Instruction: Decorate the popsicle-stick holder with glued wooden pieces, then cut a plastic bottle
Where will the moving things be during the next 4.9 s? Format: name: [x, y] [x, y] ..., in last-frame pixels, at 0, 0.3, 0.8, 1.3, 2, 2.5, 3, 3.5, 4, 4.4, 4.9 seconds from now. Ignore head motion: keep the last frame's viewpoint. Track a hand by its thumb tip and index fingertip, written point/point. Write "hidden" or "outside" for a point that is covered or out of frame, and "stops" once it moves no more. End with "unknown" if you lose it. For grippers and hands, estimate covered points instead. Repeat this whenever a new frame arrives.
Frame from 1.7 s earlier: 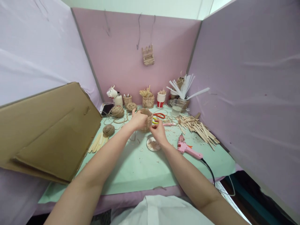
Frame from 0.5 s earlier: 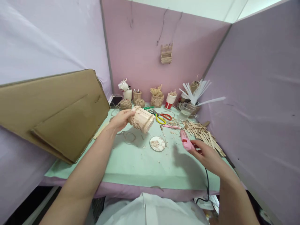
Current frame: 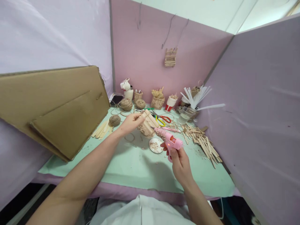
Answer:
popsicle-stick holder with twine decoration: [147, 124] [148, 126] [148, 126] [148, 128] [148, 127] [148, 127] [141, 118] [132, 111] [134, 112] [146, 119] [149, 122]
pink hot glue gun: [171, 141] [169, 139] [168, 139] [168, 140] [167, 141] [168, 140] [185, 143] [185, 152] [185, 161] stops
left hand: [145, 118]/[142, 123] [147, 120]/[141, 124] [147, 122]/[143, 125] [148, 123]/[142, 126] [147, 123]/[141, 126] [146, 123]/[141, 126] [136, 112]/[137, 115] [125, 104]/[125, 107] [126, 106]/[127, 108] [141, 115]/[139, 120] [145, 119]/[142, 124]
right hand: [172, 146]/[165, 143] [169, 145]/[164, 141] [169, 146]/[163, 143] [168, 146]/[163, 141] [168, 147]/[163, 143] [168, 146]/[163, 141] [183, 149]/[185, 146] [160, 145]/[154, 144] [130, 146]/[127, 150] [154, 123]/[153, 124] [155, 124]/[153, 127]

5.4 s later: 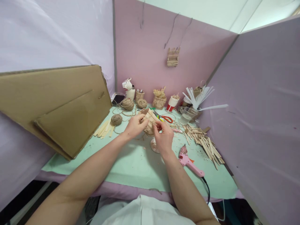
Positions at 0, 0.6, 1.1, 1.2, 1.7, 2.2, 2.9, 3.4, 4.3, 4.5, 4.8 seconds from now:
left hand: [147, 120]/[142, 124] [147, 120]/[141, 123] [147, 119]/[145, 123] [147, 118]/[144, 122] [149, 119]/[145, 120] [150, 125]/[145, 123] [148, 128]/[145, 124] [149, 129]/[148, 122] [149, 124]/[149, 123] stops
right hand: [155, 125]/[153, 126] [155, 126]/[152, 125] [157, 128]/[153, 125] [157, 128]/[155, 125] [154, 130]/[154, 130] [155, 130]/[154, 131] [152, 130]/[151, 131] [152, 130]/[151, 130] [152, 126]/[151, 127] stops

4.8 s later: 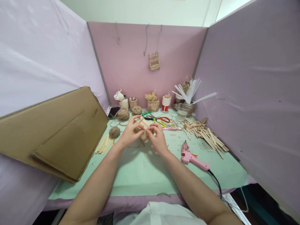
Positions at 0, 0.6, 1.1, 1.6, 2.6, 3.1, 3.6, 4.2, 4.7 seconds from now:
pink hot glue gun: [191, 158] [188, 155] [187, 149] [167, 134] [163, 133] [163, 133] [172, 140] [190, 160] [190, 160]
right hand: [147, 130]/[146, 130] [194, 160]/[192, 154] [189, 152]/[187, 150] [168, 135]/[163, 141] [164, 135]/[161, 142] [163, 136]/[161, 142] [174, 145]/[172, 140] [169, 147]/[169, 143] [149, 135]/[149, 137]

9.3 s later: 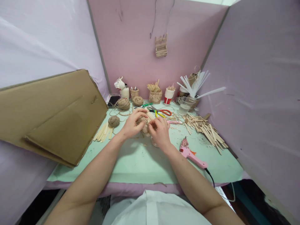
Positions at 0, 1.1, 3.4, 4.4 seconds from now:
left hand: [143, 122]/[148, 119] [143, 122]/[148, 119] [143, 124]/[137, 113] [140, 125]/[142, 127]
right hand: [150, 124]/[150, 126] [150, 123]/[153, 120] [145, 127]/[153, 116] [146, 126]/[155, 116]

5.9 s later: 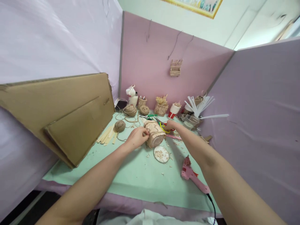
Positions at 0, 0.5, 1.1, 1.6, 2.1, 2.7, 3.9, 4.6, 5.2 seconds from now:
red and yellow handled scissors: [165, 128] [169, 133] [185, 149] [172, 150] [167, 149] [177, 156] [175, 129] stops
left hand: [146, 136]/[148, 137] [146, 136]/[148, 137] [145, 136]/[148, 136] [146, 138]/[145, 132] [146, 137]/[143, 131] [133, 127]/[135, 126] [152, 140]/[153, 134] [160, 138]/[160, 131] [161, 141]/[162, 134]

